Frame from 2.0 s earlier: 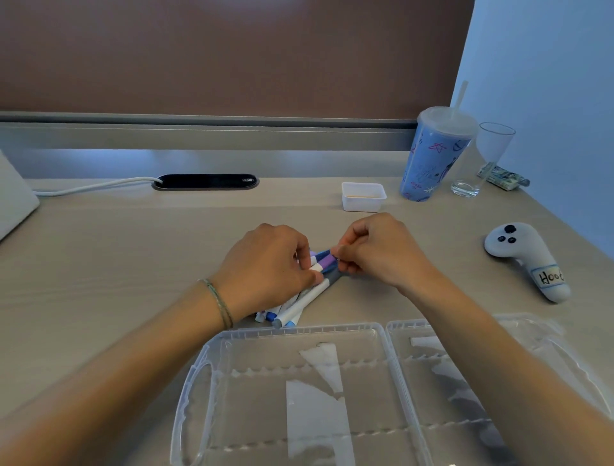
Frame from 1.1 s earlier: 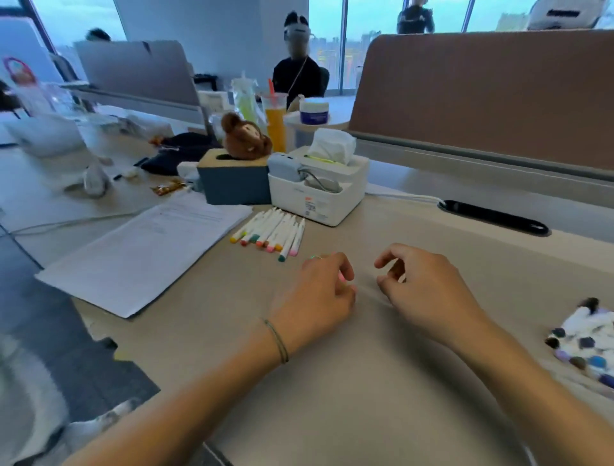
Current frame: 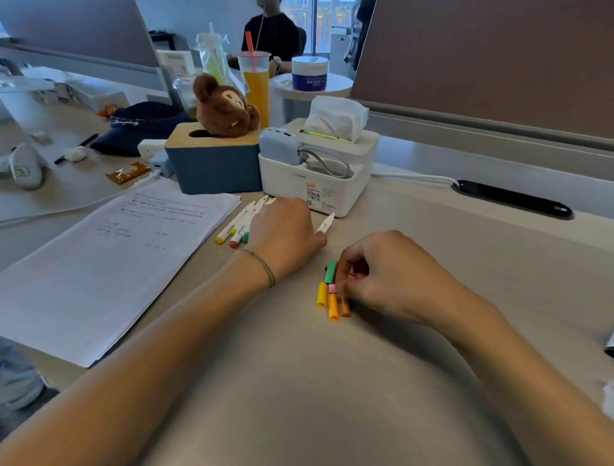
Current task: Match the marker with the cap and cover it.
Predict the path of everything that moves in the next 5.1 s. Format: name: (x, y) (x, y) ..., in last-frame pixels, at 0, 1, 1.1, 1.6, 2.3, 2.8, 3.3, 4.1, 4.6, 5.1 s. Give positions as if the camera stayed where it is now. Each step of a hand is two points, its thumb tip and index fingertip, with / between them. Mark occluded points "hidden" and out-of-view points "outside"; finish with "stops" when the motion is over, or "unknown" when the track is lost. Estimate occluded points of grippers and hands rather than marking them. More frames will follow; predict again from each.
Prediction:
white marker with light pink end: (324, 226) (344, 217) (343, 217) (347, 219) (339, 205) (380, 257) (389, 283) (386, 283) stops
light pink cap: (333, 288) (387, 200) (388, 198) (383, 200) (363, 194) (382, 225) (382, 248) hidden hidden (379, 245)
white marker with teal end: (287, 241) (287, 241) (287, 241) (287, 241) (287, 241) (287, 241) (291, 242) (304, 232) (305, 231) (320, 229)
dark teal cap: hidden hidden hidden hidden (329, 264) (329, 264) (329, 264) (331, 268) (346, 262) (370, 215)
left hand: (322, 229)/(306, 235) (345, 226)/(354, 215) (345, 229)/(353, 218) (348, 235)/(357, 221) (340, 223)/(346, 220) (290, 210)/(285, 218) (307, 231)/(285, 238) (314, 222)/(309, 236) (318, 228)/(313, 233) (329, 240)/(326, 236)
right hand: (336, 285)/(340, 285) (394, 192)/(388, 192) (394, 190)/(390, 192) (387, 188)/(388, 194) (349, 206)/(366, 191) (385, 233)/(378, 224) (378, 259)/(376, 244) (336, 259)/(324, 259) (344, 249)/(343, 252) (373, 199)/(361, 212)

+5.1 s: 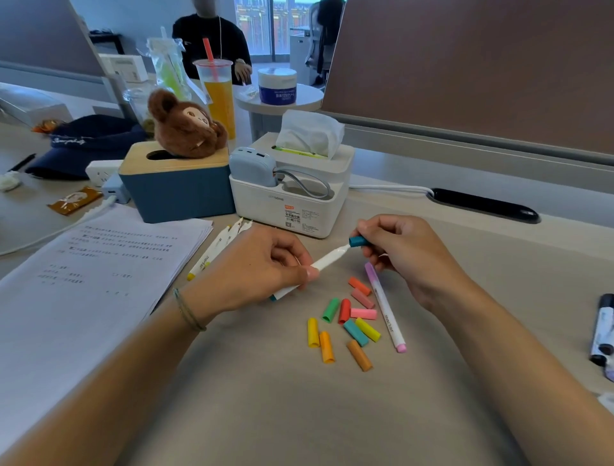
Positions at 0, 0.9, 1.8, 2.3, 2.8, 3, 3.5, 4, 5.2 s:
white marker with teal end: (312, 270) (321, 258) (299, 309) stops
dark teal cap: (358, 240) (338, 230) (340, 274) stops
white marker with orange end: hidden hidden (264, 262) (283, 248) (307, 271) (311, 276) (310, 282) (317, 289) (337, 289)
ochre cap: (359, 356) (359, 356) (359, 356) (359, 356) (359, 356) (359, 356) (357, 353) (383, 261) (358, 234)
left hand: (317, 270)/(313, 266) (318, 259)/(325, 250) (264, 237)/(260, 245) (283, 247)/(266, 251) (312, 259)/(310, 271) (314, 263)/(318, 274) (315, 271)/(318, 277) (322, 285)/(327, 282) (348, 285)/(335, 281)
right hand: (359, 222)/(348, 237) (338, 234)/(338, 205) (341, 248)/(333, 253) (338, 263)/(330, 271) (351, 338)/(345, 329) (367, 359)/(350, 341) (355, 355)/(350, 348) (393, 253)/(377, 262) (340, 262)/(353, 208)

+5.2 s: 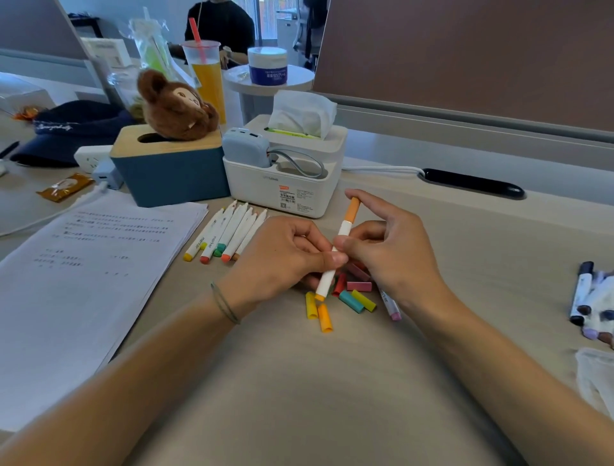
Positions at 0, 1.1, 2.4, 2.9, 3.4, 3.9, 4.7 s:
white marker with orange end: (333, 261) (328, 290) (332, 296) stops
ochre cap: (352, 209) hidden (340, 254) stops
white marker with bright pink end: (249, 233) (249, 233) (315, 237) (321, 242) (335, 257) (333, 257) (332, 252)
bright pink cap: (359, 286) (359, 286) (357, 284) (365, 241) (372, 217) (365, 207) (352, 210)
left hand: (344, 258)/(331, 255) (257, 223)/(258, 224) (315, 227)/(320, 237) (321, 234)/(323, 239) (337, 254)/(337, 255) (341, 250)/(335, 247) (339, 252)/(328, 246)
right hand: (336, 236)/(347, 184) (331, 241)/(324, 232) (358, 282)/(357, 278) (362, 236)/(350, 231) (378, 205)/(380, 205) (350, 218)/(363, 199) (330, 237)/(352, 198)

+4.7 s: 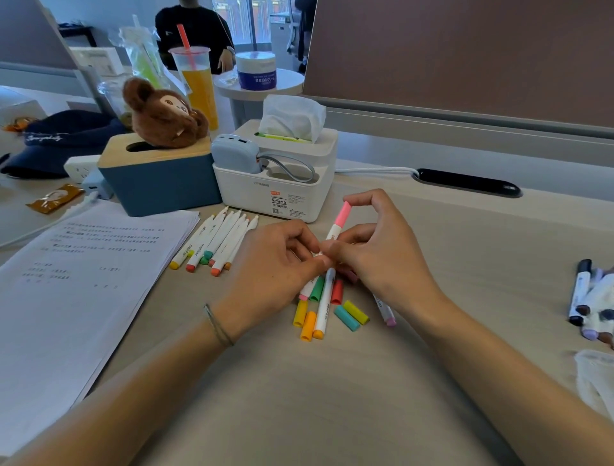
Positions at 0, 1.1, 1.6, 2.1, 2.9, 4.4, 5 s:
white marker with bright pink end: (319, 260) (354, 298) (368, 305) stops
bright pink cap: (342, 214) (351, 257) stops
white marker with ochre end: (242, 241) (242, 241) (230, 229) (258, 244) (289, 253) (287, 267) (278, 267)
orange cap: (308, 325) (308, 325) (308, 325) (308, 325) (308, 325) (308, 325) (305, 313)
dusty pink cap: (346, 272) (346, 272) (346, 272) (346, 272) hidden (335, 272) (294, 317)
left hand: (330, 257)/(320, 251) (245, 221)/(243, 223) (255, 232)/(234, 229) (275, 230)/(265, 244) (297, 241)/(303, 249) (298, 261)/(299, 262) (293, 259)/(296, 257)
right hand: (321, 243)/(342, 202) (344, 246)/(340, 233) (337, 245)/(329, 245) (337, 242)/(329, 245) (345, 283)/(340, 289) (324, 285)/(327, 298) (289, 325)/(308, 299)

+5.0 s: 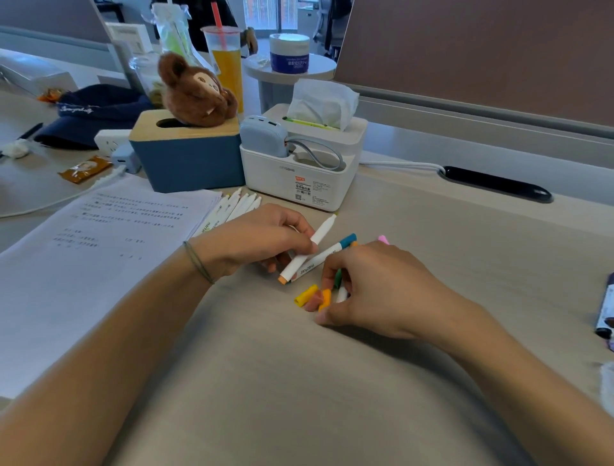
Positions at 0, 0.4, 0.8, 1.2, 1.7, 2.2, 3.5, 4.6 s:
white marker with ochre end: (308, 249) (314, 246) (324, 256) (332, 250) (347, 251) (428, 267) (430, 301) (430, 301)
orange cap: (325, 299) (373, 234) (379, 213) (370, 215) (371, 203) (399, 224) hidden hidden
white marker with coral end: hidden hidden hidden hidden (256, 219) (256, 219) (274, 237) (308, 260)
coral cap: hidden (366, 257) (366, 257) (366, 257) (366, 257) (366, 257) hidden (361, 273)
dusty pink cap: (313, 303) (283, 311) stops
left hand: (316, 246)/(318, 244) (324, 244)/(324, 241) (329, 257)/(332, 250) (339, 250)/(340, 243) (353, 252)/(340, 245) (330, 225)/(334, 232) (287, 222)/(275, 230) (318, 245)/(324, 244)
right hand: (309, 310)/(329, 286) (365, 250)/(370, 228) (377, 216)/(382, 206) (365, 216)/(376, 206) (348, 236)/(376, 196) (406, 239)/(389, 214) (342, 242)/(329, 237) (345, 288)/(356, 272)

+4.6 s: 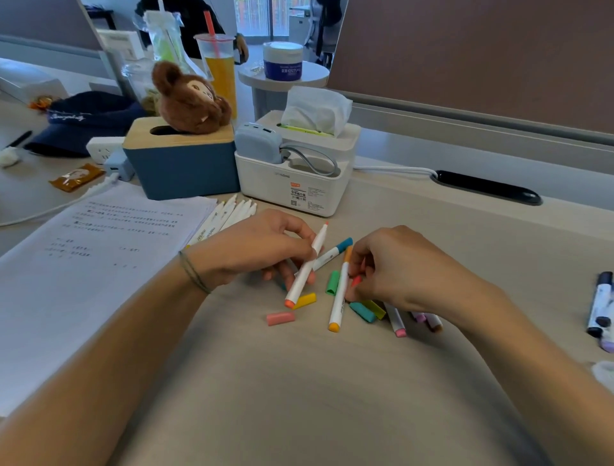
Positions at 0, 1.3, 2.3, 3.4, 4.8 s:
white marker with coral end: (306, 266) (315, 253) (362, 258) hidden (441, 318)
coral cap: (358, 278) (366, 215) (361, 202) hidden hidden
white marker with dusty pink end: hidden (246, 222) (246, 222) hidden (299, 241)
left hand: (315, 250)/(321, 249) (331, 244)/(337, 235) (355, 250)/(341, 250) (264, 215)/(264, 216) (301, 235)/(312, 231)
right hand: (342, 292)/(353, 277) (379, 210)/(360, 216) (355, 219)/(361, 194) (339, 245)/(321, 244) (353, 251)/(338, 254)

